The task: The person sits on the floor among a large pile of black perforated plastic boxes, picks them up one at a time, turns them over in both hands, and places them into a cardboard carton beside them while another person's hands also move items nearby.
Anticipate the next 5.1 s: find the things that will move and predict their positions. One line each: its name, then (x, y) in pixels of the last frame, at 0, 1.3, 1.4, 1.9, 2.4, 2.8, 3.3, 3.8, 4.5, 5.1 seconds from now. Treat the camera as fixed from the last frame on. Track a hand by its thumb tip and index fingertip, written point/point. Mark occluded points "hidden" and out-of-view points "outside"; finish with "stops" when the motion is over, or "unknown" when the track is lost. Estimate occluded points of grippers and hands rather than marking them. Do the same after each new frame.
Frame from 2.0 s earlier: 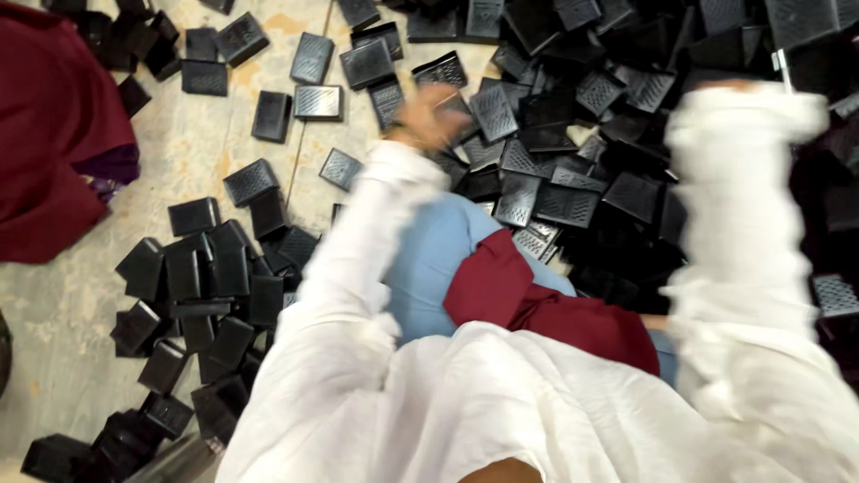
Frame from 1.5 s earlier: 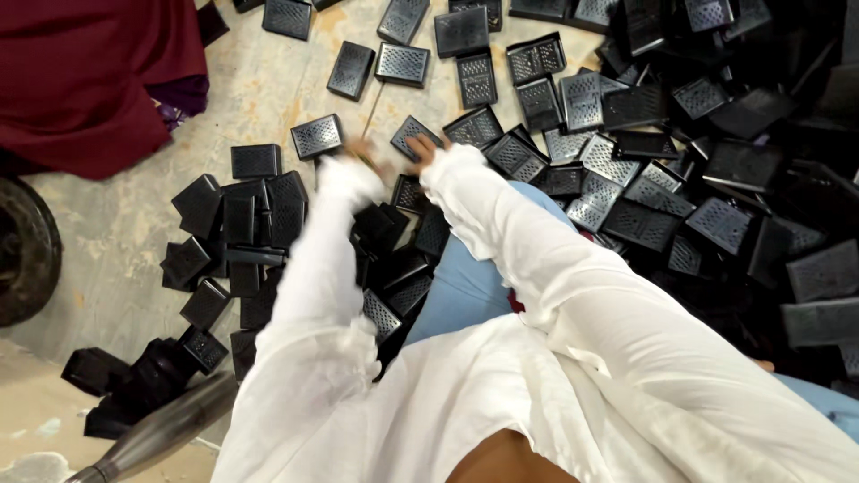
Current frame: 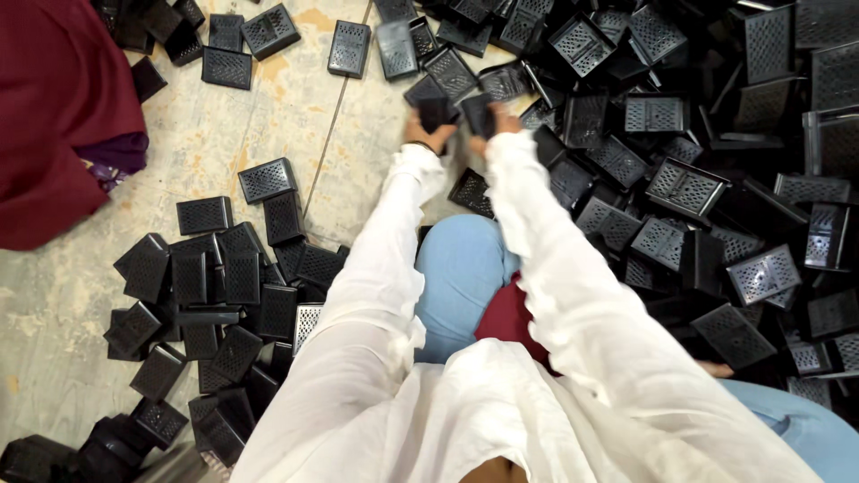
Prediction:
black perforated plastic box: (270, 31) (270, 31) (270, 31) (317, 18) (402, 87) (406, 151) (243, 334) hidden hidden hidden
black perforated plastic box: (349, 48) (349, 48) (349, 48) (349, 48) (438, 112) hidden hidden hidden hidden hidden
black perforated plastic box: hidden hidden hidden hidden hidden hidden (498, 153) (497, 136) (565, 257) (556, 243)
left hand: (464, 116)/(434, 97) (298, 91)/(245, 37) (301, 73)/(250, 13) (355, 22)/(312, 32) (434, 109)/(396, 77) (425, 187)/(387, 127) (294, 339)/(246, 324) (531, 172)/(511, 140) (592, 239)/(598, 235) (583, 216)/(583, 221)
right hand: (474, 144)/(495, 104) (387, 188)/(385, 163) (389, 194)/(380, 173) (411, 217)/(385, 196) (394, 193)/(385, 167) (422, 185)/(413, 145) (563, 126)/(559, 126) (703, 294)/(710, 292) (595, 326)/(598, 324) (758, 264)/(807, 259)

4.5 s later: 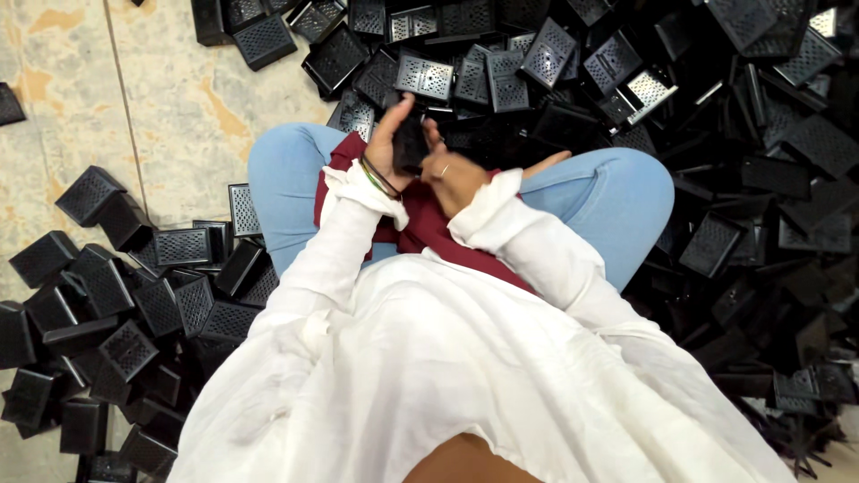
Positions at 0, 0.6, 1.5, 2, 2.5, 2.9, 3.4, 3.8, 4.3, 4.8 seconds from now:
black perforated plastic box: (408, 141) (408, 139) (399, 127) (396, 110) (411, 104) (439, 144) (417, 136) (421, 124) (420, 130) (416, 130)
black plastic box half: hidden hidden hidden hidden hidden (510, 61) (448, 114) hidden hidden hidden
left hand: (400, 102)/(409, 98) (401, 95)/(409, 102) (386, 100)/(389, 107) (386, 85)/(392, 93) (406, 74)/(406, 72) (441, 86)/(448, 85) (360, 93)/(422, 79) (355, 96)/(419, 80) (357, 96)/(422, 81) (398, 94)/(408, 73)
right hand: (439, 176)/(435, 170) (564, 67)/(598, 43) (811, 173)/(813, 180) (670, 61)/(703, 47) (629, 32)/(629, 22) (537, 102)/(541, 65) (439, 155)/(450, 111) (421, 169)/(432, 129) (423, 172)/(432, 134) (443, 146)/(435, 125)

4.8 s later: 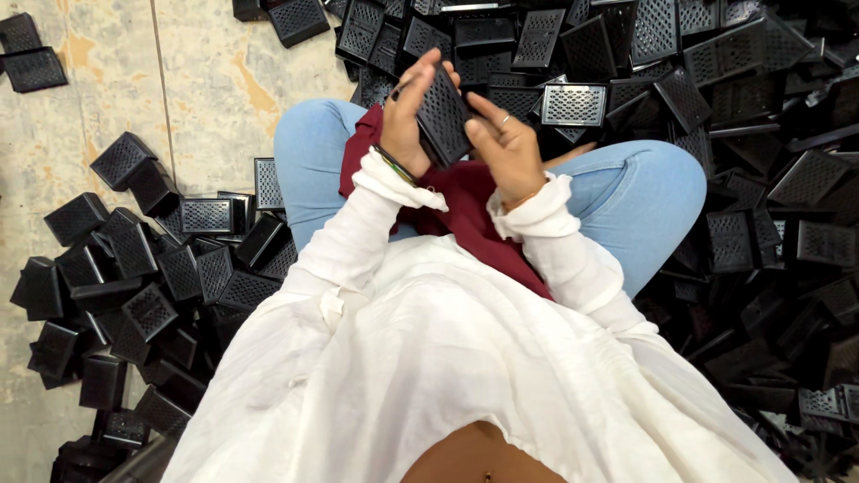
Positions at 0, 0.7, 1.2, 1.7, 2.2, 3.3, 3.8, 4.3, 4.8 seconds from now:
black perforated plastic box: (443, 114) (451, 94) (201, 255) hidden hidden hidden hidden hidden hidden
black perforated plastic box: hidden hidden (416, 101) (416, 101) (429, 63) (458, 104) (457, 100) (456, 102) (451, 86)
black plastic box half: hidden hidden (501, 101) (507, 88) (505, 74) hidden hidden hidden hidden
left hand: (428, 74)/(439, 55) (449, 146)/(451, 128) (197, 305)/(194, 294) (362, 98)/(348, 71) (441, 78)/(421, 61) (404, 77)/(444, 50) (414, 81)/(456, 57) (431, 92)/(456, 64) (446, 99)/(447, 84)
right hand: (469, 129)/(463, 108) (482, 127)/(474, 113) (513, 117)/(523, 78) (523, 86)/(531, 72) (503, 88)/(516, 79) (448, 129)/(468, 94) (450, 135)/(468, 96) (448, 134)/(467, 96) (480, 115)/(468, 108)

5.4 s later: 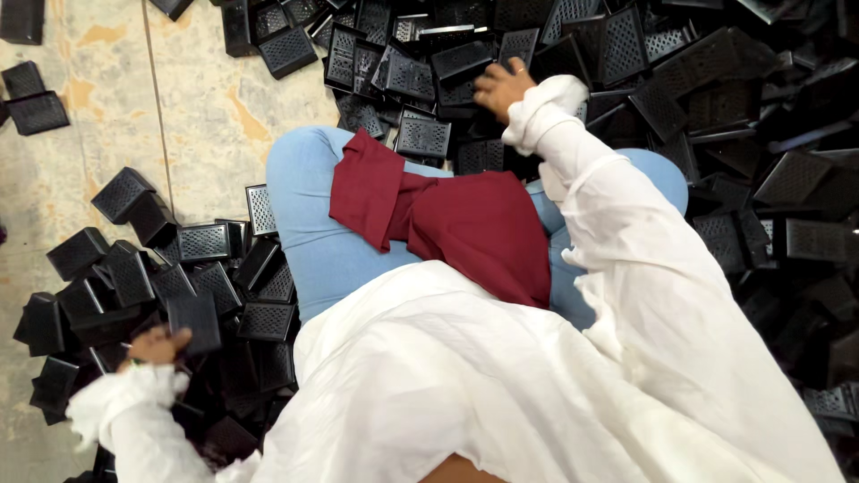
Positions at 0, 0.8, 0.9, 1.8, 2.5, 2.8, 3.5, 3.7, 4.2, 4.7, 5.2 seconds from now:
black perforated plastic box: (193, 322) (222, 327) stops
black perforated plastic box: (423, 134) (440, 127) (439, 107) (435, 123) (433, 130) (432, 131) (437, 130) (437, 133) (434, 139) (420, 128) (428, 130)
black plastic box half: hidden (528, 102) (518, 100) (462, 143) hidden hidden hidden hidden hidden hidden hidden
left hand: (184, 336)/(176, 336) (442, 151)/(441, 101) (448, 130)/(434, 81) (390, 91)/(433, 83) (396, 113)/(428, 94) (397, 116)/(427, 94) (405, 109)/(435, 94) (405, 110)/(434, 96) (404, 113)/(431, 105) (407, 109)/(417, 79) (429, 126)/(429, 122)
right hand: (496, 103)/(478, 94) (536, 107)/(545, 99) (526, 106)/(535, 97) (447, 153)/(459, 127) (438, 165)/(448, 137) (439, 168)/(448, 141) (442, 161)/(456, 136) (442, 163)/(452, 140) (435, 172)/(442, 145) (455, 144)/(450, 125) (460, 136)/(458, 121)

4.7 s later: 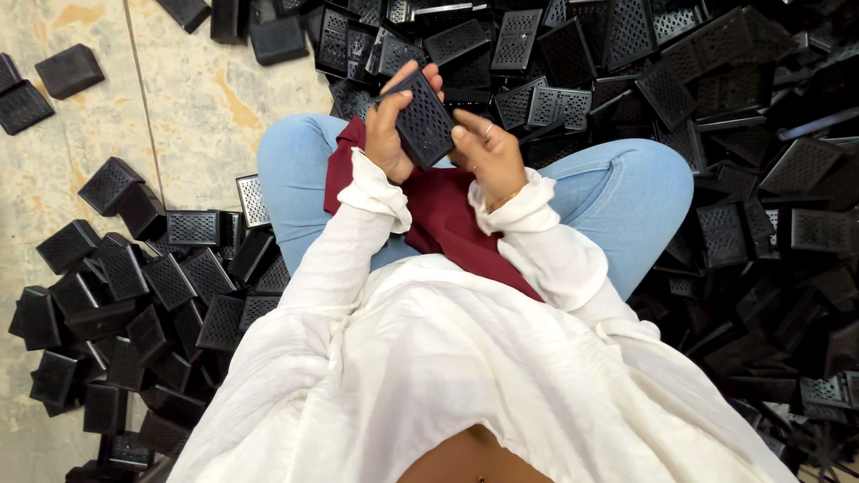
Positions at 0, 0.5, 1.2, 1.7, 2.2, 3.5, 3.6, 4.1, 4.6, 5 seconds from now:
black perforated plastic box: (420, 118) (429, 119) (185, 283) hidden hidden hidden hidden hidden hidden hidden
black perforated plastic box: hidden hidden (515, 39) (518, 18) (460, 101) (460, 115) (456, 110) (453, 92) (429, 130) (228, 298)
left hand: (406, 96)/(415, 63) (429, 113)/(429, 108) (191, 277)/(168, 288) (323, 123)/(308, 104) (406, 67)/(455, 69) (425, 90)/(460, 76) (422, 93)/(457, 77) (439, 84)/(461, 91) (417, 166)/(418, 143) (220, 332)/(203, 316)
right hand: (455, 132)/(450, 112) (461, 123)/(458, 107) (509, 46)/(547, 36) (502, 51)/(541, 21) (456, 145)/(473, 113) (451, 142)/(466, 108) (447, 143)/(464, 106) (487, 115)/(477, 106) (463, 105)/(448, 95) (337, 228)/(329, 211)

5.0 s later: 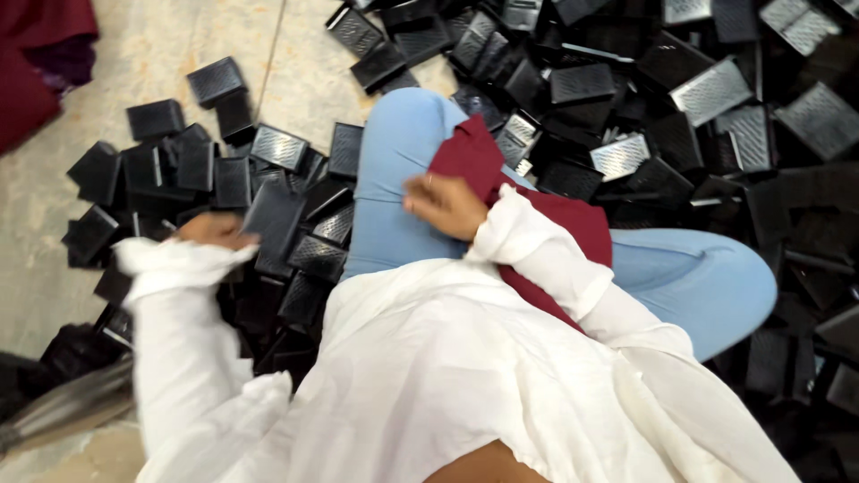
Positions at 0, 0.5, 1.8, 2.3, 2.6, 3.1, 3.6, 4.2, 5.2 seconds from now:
black perforated plastic box: (216, 82) (219, 79) (238, 88) hidden hidden hidden hidden hidden hidden
black plastic box half: (353, 30) (353, 30) (353, 30) (353, 30) (353, 30) (355, 40) (364, 21) (483, 57) hidden
black plastic box half: hidden hidden hidden hidden hidden hidden (454, 51) (530, 69) hidden
left hand: (256, 254)/(243, 232) (244, 107)/(195, 75) (272, 156)/(230, 123) (250, 137)/(213, 112) (228, 224)/(203, 215) (356, 78)/(348, 13) (381, 63)/(368, 37) (473, 104)/(470, 79) outside
right hand: (408, 205)/(406, 187) (425, 217)/(418, 211) (359, 152)/(363, 139) (361, 129)/(364, 115) (394, 127)/(372, 95) (445, 125)/(416, 88) (433, 86)/(425, 74) (548, 101)/(560, 53) outside

